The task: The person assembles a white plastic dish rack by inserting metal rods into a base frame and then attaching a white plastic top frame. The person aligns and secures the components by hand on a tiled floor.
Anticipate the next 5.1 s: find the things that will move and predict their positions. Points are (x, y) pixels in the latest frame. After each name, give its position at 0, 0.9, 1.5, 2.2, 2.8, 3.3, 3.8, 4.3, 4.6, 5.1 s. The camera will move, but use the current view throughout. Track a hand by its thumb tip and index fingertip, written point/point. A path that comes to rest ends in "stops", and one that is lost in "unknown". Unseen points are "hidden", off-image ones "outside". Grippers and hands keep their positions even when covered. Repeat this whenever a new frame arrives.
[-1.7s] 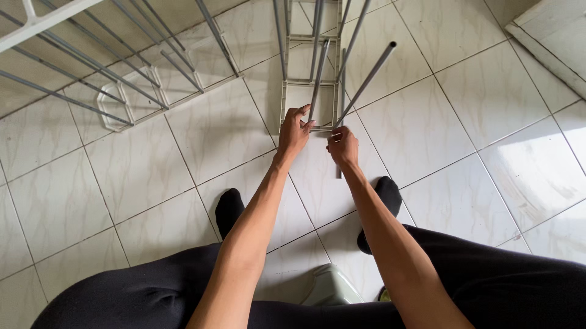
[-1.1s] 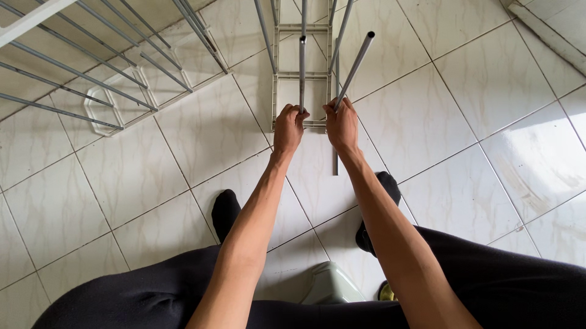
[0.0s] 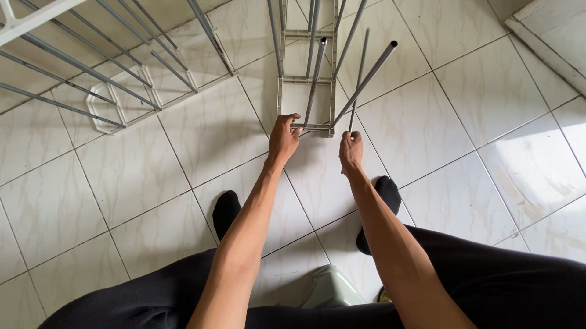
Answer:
grey metal rod: (355, 99) (349, 76) (358, 86) (395, 116) (388, 133) (355, 110) (334, 95) (317, 89) (306, 82) (295, 71)
left hand: (301, 129)/(298, 115) (308, 120)/(307, 118) (280, 136)/(271, 119) (289, 139)/(289, 133) (275, 134)/(271, 122) (273, 135)/(272, 124) (273, 135)/(271, 126) (273, 135)/(273, 125) (273, 132)/(273, 123) (298, 107)/(294, 95)
right hand: (345, 132)/(345, 139) (331, 121)/(339, 124) (339, 133)/(338, 128) (367, 123)/(349, 129) (320, 130)/(321, 133) (305, 124)/(303, 124) (301, 121)/(302, 122) (303, 121)/(299, 124) (299, 120)/(296, 120) (322, 126)/(323, 118)

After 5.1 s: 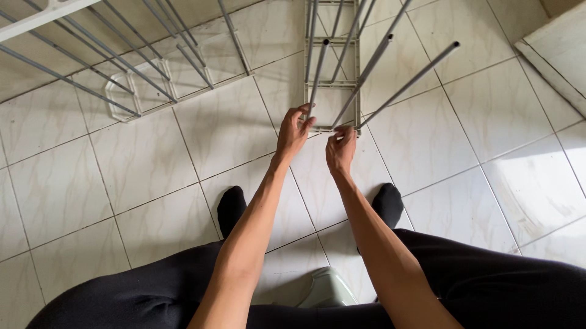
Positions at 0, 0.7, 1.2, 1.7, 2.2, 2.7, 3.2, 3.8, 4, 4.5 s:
grey metal rod: (317, 82) (318, 90) (318, 82) (319, 84) (315, 83) (321, 84) (313, 82) (314, 94) (314, 94) (289, 101)
left hand: (316, 116)/(313, 104) (311, 118)/(315, 119) (320, 112)/(316, 111) (315, 110)/(317, 111) (317, 116)/(315, 111) (324, 109)/(321, 109) (317, 108)/(316, 110) (307, 139)/(295, 121) (309, 139)/(298, 123) (297, 139)/(296, 132)
right hand: (336, 137)/(337, 130) (341, 114)/(337, 117) (342, 111)/(338, 116) (342, 109)/(339, 114) (341, 120)/(344, 110) (347, 113)/(349, 115) (342, 121)/(341, 115) (362, 146)/(371, 134) (356, 138)/(366, 127) (342, 145)/(349, 138)

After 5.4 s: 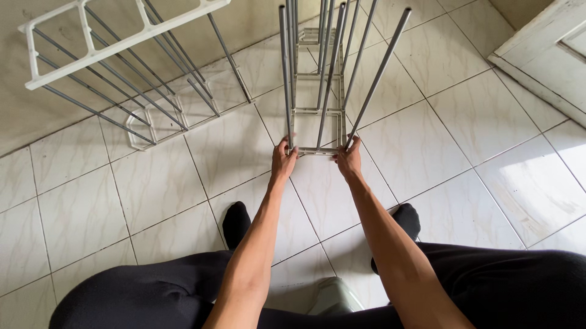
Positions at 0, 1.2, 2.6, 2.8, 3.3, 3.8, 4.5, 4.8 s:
white plastic base frame with upright metal rods: (319, 84) (316, 83) (372, 79) (369, 78) stops
grey metal rod: (287, 80) (290, 76) (359, 85) (354, 87) (345, 89) (347, 82) (355, 78) (355, 78)
left hand: (297, 146)/(296, 135) (291, 147)/(292, 143) (338, 137)/(335, 124) (332, 136)/(331, 123) (334, 132)/(334, 124) (330, 124)/(334, 125) (360, 129)/(356, 120) (357, 126)/(359, 125)
right hand: (342, 148)/(349, 139) (335, 146)/(334, 149) (379, 142)/(380, 138) (377, 144)/(379, 138) (375, 137)/(381, 130) (377, 126)/(376, 130) (380, 121)/(379, 123) (380, 121)/(377, 124)

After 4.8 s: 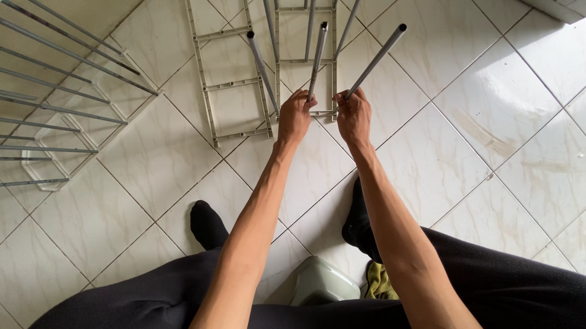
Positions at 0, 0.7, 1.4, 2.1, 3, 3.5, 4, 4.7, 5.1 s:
white plastic base frame with upright metal rods: (307, 37) (307, 37) (307, 37) (307, 37) (322, 43) (317, 54) (324, 43) (336, 52) (338, 69)
grey metal rod: (264, 75) (264, 75) (264, 75) (264, 75) (252, 73) (201, 58) (192, 43) (191, 23) (189, 24)
white plastic ladder-shaped top frame: (228, 57) (228, 57) (215, 63) (197, 60) stops
left hand: (312, 102)/(314, 102) (285, 119)/(285, 114) (231, 151)/(222, 134) (266, 126)/(260, 109) (276, 114)/(264, 89) (268, 132)/(245, 105) (281, 132)/(274, 116) (276, 112)/(272, 115) (268, 111)/(235, 93)
right hand: (339, 96)/(336, 100) (344, 127)/(340, 125) (270, 135)/(268, 120) (294, 137)/(292, 125) (329, 120)/(330, 124) (297, 131)/(297, 126) (316, 117)/(326, 96) (321, 93)/(326, 81) (299, 118)/(315, 85)

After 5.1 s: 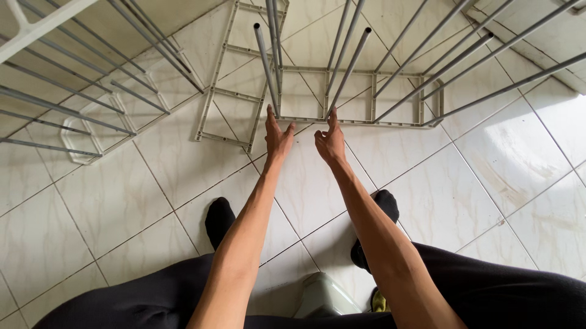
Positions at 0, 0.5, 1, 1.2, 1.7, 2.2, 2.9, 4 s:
white plastic base frame with upright metal rods: (357, 96) (364, 95) (359, 92) (359, 88) (371, 93) stops
grey metal rod: (273, 32) (279, 22) (269, 21) (272, 23) hidden hidden hidden hidden
white plastic ladder-shaped top frame: (243, 71) (243, 71) (243, 71) (243, 71) (243, 71) (243, 71) (231, 79) (187, 44)
left hand: (294, 123)/(268, 105) (287, 132)/(281, 115) (289, 131)/(271, 110) (290, 127)/(272, 107) (266, 134)/(261, 120) (247, 165)/(244, 143) (245, 151)/(242, 143) (169, 107)/(164, 95)
right hand: (320, 132)/(337, 106) (331, 138)/(342, 112) (324, 144)/(332, 116) (323, 140)/(331, 112) (320, 140)/(317, 129) (271, 139)/(274, 128) (266, 134)/(268, 127) (255, 105)/(253, 76)

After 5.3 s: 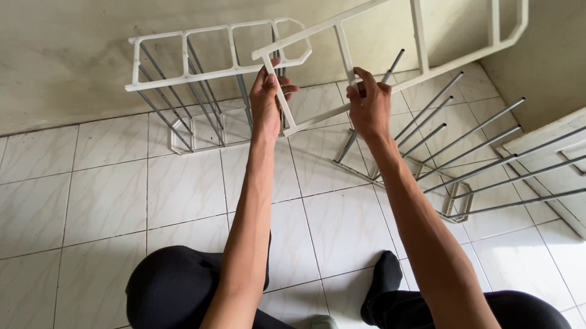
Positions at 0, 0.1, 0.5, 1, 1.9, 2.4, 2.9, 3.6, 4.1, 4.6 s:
white plastic ladder-shaped top frame: (389, 53) (404, 60) (492, 85) (503, 118) (490, 124) (460, 108) (407, 92) (424, 93) (423, 94) (417, 95)
left hand: (272, 73)/(277, 60) (288, 69)/(294, 58) (363, 74)/(359, 67) (386, 94)/(393, 78) (379, 86)/(375, 86) (344, 86)/(342, 86) (295, 91)/(295, 90) (318, 87)/(311, 83) (309, 85)/(304, 84) (308, 89)/(296, 79)
right hand: (351, 88)/(356, 72) (366, 90)/(373, 72) (434, 101)/(445, 90) (448, 111)/(453, 110) (434, 114)/(443, 109) (403, 105)/(414, 97) (355, 99)/(364, 89) (376, 96)/(386, 86) (368, 96)/(376, 95) (364, 99)/(372, 91)

